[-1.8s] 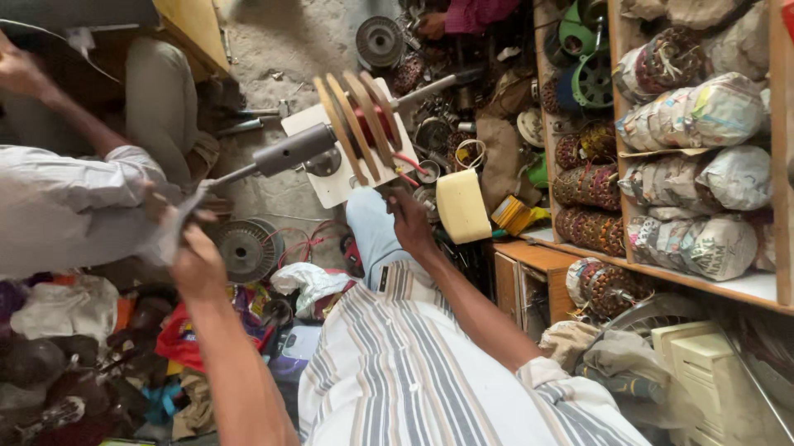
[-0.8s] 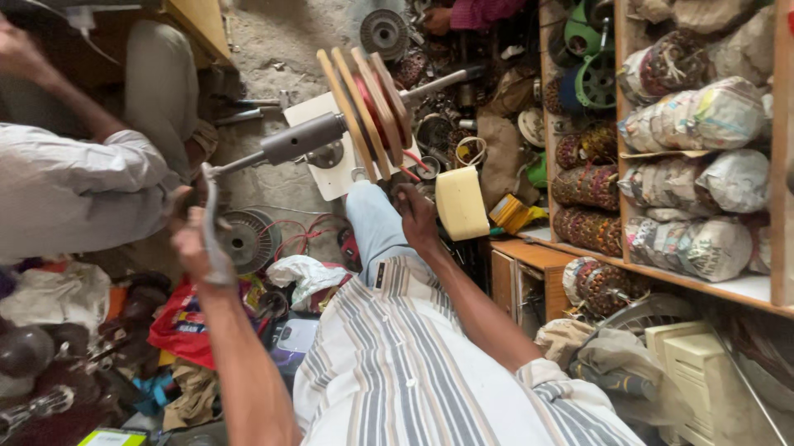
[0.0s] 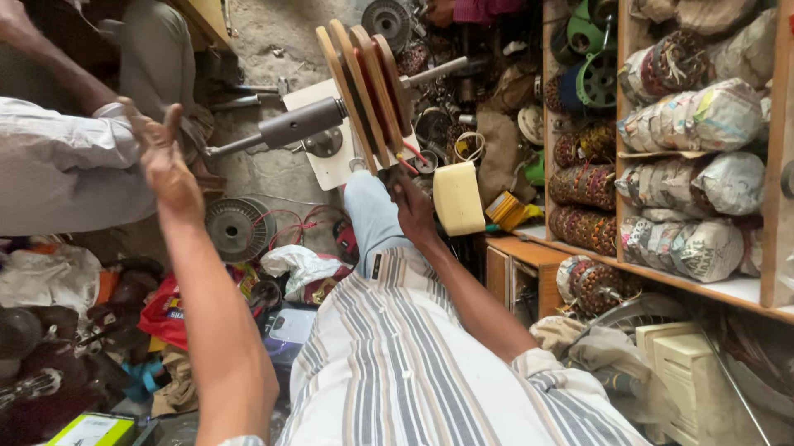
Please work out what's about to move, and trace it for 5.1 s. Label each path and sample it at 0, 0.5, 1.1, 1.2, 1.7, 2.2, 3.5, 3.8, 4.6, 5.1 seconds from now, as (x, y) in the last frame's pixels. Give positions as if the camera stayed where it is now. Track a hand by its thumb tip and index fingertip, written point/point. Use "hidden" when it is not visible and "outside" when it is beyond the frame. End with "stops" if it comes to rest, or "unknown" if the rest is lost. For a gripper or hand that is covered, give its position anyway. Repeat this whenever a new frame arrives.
hand-cranked coil winder with wooden discs: (362, 95) (359, 93) (364, 97) (370, 86) (369, 98) (365, 108) (360, 100) (362, 92) (384, 120) (391, 102)
thin copper wire: hidden hidden hidden hidden hidden hidden hidden hidden (408, 262) (428, 247)
left hand: (157, 141)/(161, 118) (154, 134)/(158, 115) (160, 129)/(162, 107) (179, 135)/(181, 113) (186, 133)/(168, 115) (180, 135)/(170, 122) (207, 209)/(237, 205) (185, 185)/(233, 184) (380, 145)/(388, 104) (378, 129)/(385, 118)
right hand: (398, 186)/(393, 185) (397, 185)/(392, 187) (396, 179)/(393, 179) (398, 181)/(395, 180) (396, 182)/(393, 180) (391, 178)/(385, 174) (403, 204)/(399, 204) (410, 238)/(404, 234) (423, 316)/(407, 299) (425, 307)/(412, 295)

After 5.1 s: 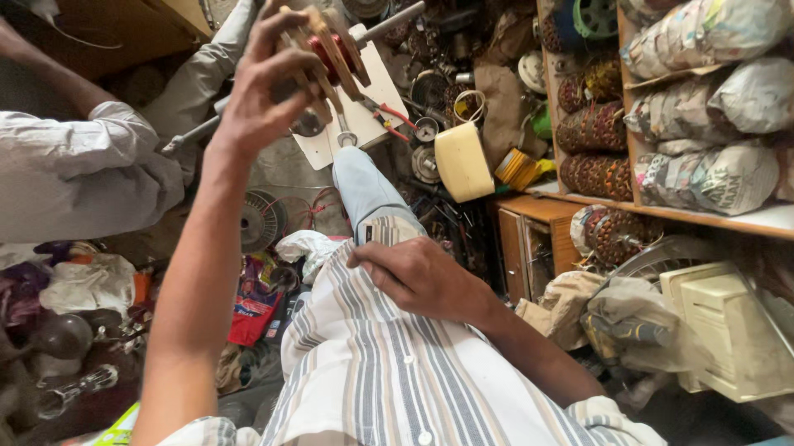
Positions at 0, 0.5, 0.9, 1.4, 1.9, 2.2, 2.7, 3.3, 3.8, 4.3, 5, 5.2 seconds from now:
hand-cranked coil winder with wooden discs: (323, 56) (328, 52) (307, 68) (327, 77) (328, 64) (317, 73) (329, 62) (322, 68) (323, 76) (316, 53) (322, 65) (319, 65)
thin copper wire: (367, 204) (358, 188) hidden hidden hidden hidden hidden hidden hidden hidden hidden hidden
left hand: (315, 89)/(319, 75) (292, 62)/(296, 48) (289, 79)/(276, 47) (176, 111)/(194, 120) (202, 212)/(227, 209) (97, 175)/(73, 145) (171, 147)/(184, 134) (141, 119)/(150, 106) (118, 124)/(96, 108) (117, 152)/(100, 125) (133, 153)/(128, 127) (122, 116)/(116, 97)
right hand: (371, 269)/(355, 258) (376, 227)/(371, 216) (372, 210)/(366, 196) (347, 171)/(342, 155) (359, 179)/(355, 169) (371, 193)/(365, 187) (346, 160)/(342, 161) (347, 163)/(342, 163) (347, 161)/(346, 149) (350, 158)/(344, 161) stops

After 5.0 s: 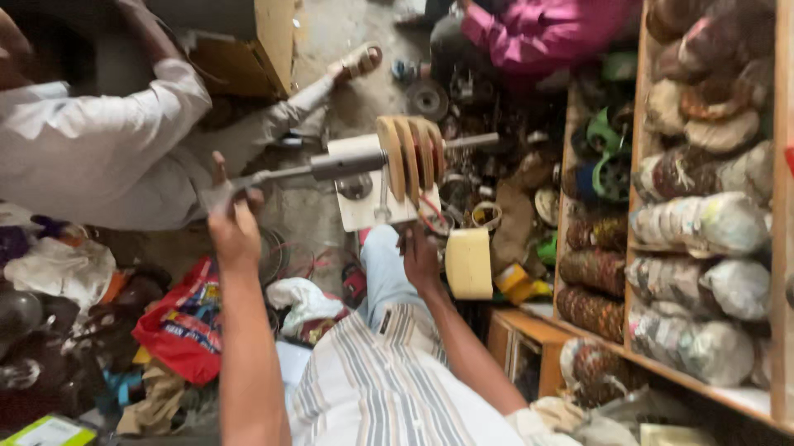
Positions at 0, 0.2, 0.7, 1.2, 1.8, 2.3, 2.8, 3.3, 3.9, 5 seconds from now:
hand-cranked coil winder with wooden discs: (411, 155) (401, 149) (408, 132) (411, 125) (411, 112) (398, 129) (392, 141) (400, 134) (402, 123) (396, 122)
left hand: (227, 190)/(229, 166) (223, 153)/(219, 133) (212, 179)/(203, 149) (257, 187)/(254, 175) (251, 139)/(254, 130) (227, 130)/(219, 121) (201, 149)/(194, 132) (210, 191)/(212, 171) (229, 200)/(231, 178) (237, 178)/(239, 169)
right hand: (408, 230)/(401, 235) (407, 230)/(401, 234) (411, 234)/(405, 237) (415, 217)/(411, 215) (409, 200)/(405, 202) (404, 217)/(399, 219) (403, 227)/(397, 225) (403, 235)/(397, 233) (405, 242)/(400, 239) (401, 247)/(394, 245)

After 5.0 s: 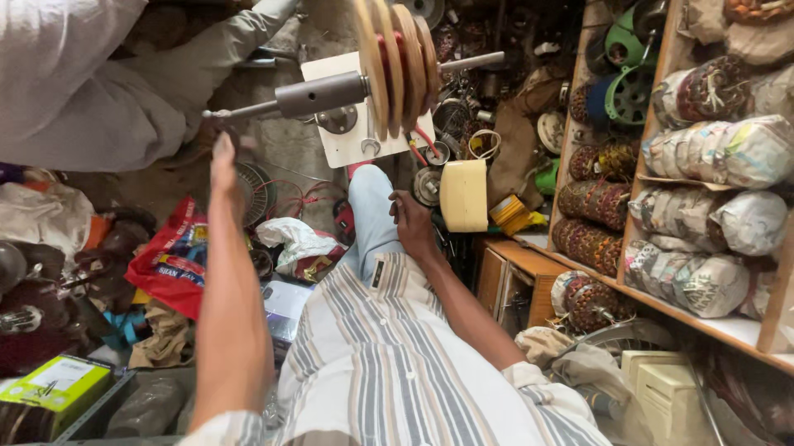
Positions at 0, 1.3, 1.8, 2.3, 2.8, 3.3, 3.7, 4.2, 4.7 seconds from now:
hand-cranked coil winder with wooden discs: (396, 67) (402, 79) (391, 87) (397, 71) (395, 72) (411, 77) (396, 73) (397, 75) (401, 68)
left hand: (222, 134)/(223, 123) (204, 98)/(211, 87) (169, 92)/(181, 74) (180, 133)/(163, 102) (215, 168)/(219, 146) (221, 103)/(217, 88) (165, 112)/(142, 82) (206, 181)/(199, 153) (219, 131)/(217, 119)

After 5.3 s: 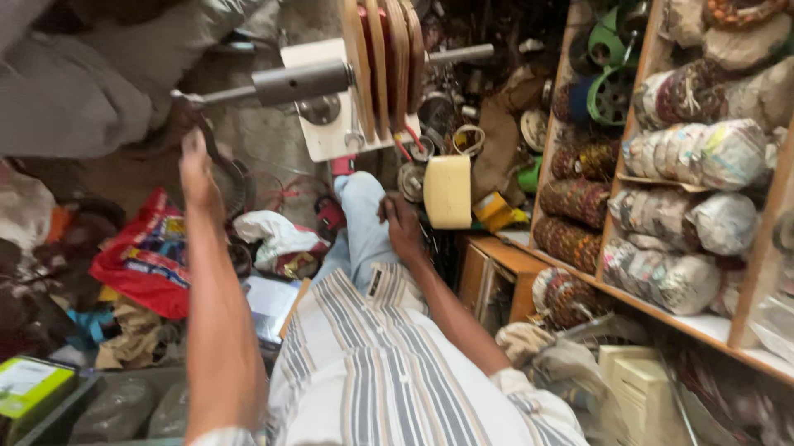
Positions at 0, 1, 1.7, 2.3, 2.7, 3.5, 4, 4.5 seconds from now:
hand-cranked coil winder with wooden discs: (382, 64) (372, 84) (384, 68) (390, 56) (368, 69) (380, 61) (376, 69) (379, 55)
left hand: (187, 121)/(195, 106) (148, 95)/(136, 74) (180, 90)/(176, 79) (192, 100)/(187, 81) (137, 101)/(113, 74) (184, 101)/(169, 82) (128, 68)/(102, 37) (132, 102)/(103, 66)

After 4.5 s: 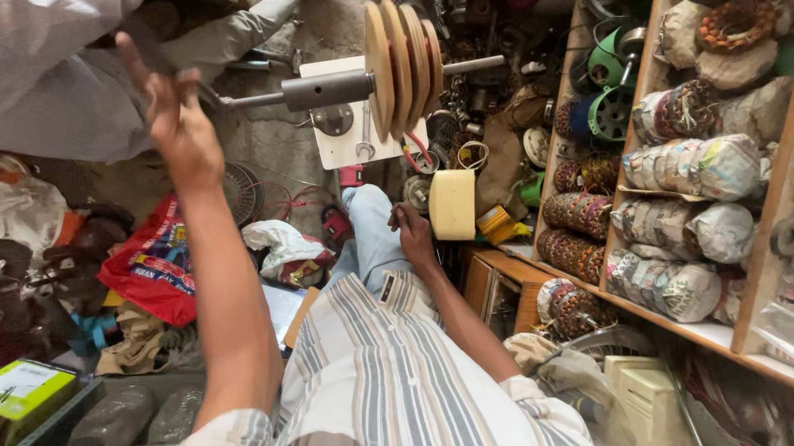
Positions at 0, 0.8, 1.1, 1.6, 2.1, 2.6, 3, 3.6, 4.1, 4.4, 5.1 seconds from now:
hand-cranked coil winder with wooden discs: (402, 71) (402, 79) (405, 76) (413, 79) (405, 79) (404, 74) (391, 85) (395, 82) (399, 89) (408, 86) (399, 77)
left hand: (171, 105)/(147, 71) (206, 92)/(200, 75) (184, 130)/(187, 105) (213, 134)/(202, 107) (222, 134)/(221, 112) (223, 109)/(221, 96) (187, 87)/(166, 67) (197, 88)/(185, 69) (179, 86)/(169, 66) (211, 133)/(210, 106) (177, 127)/(164, 97)

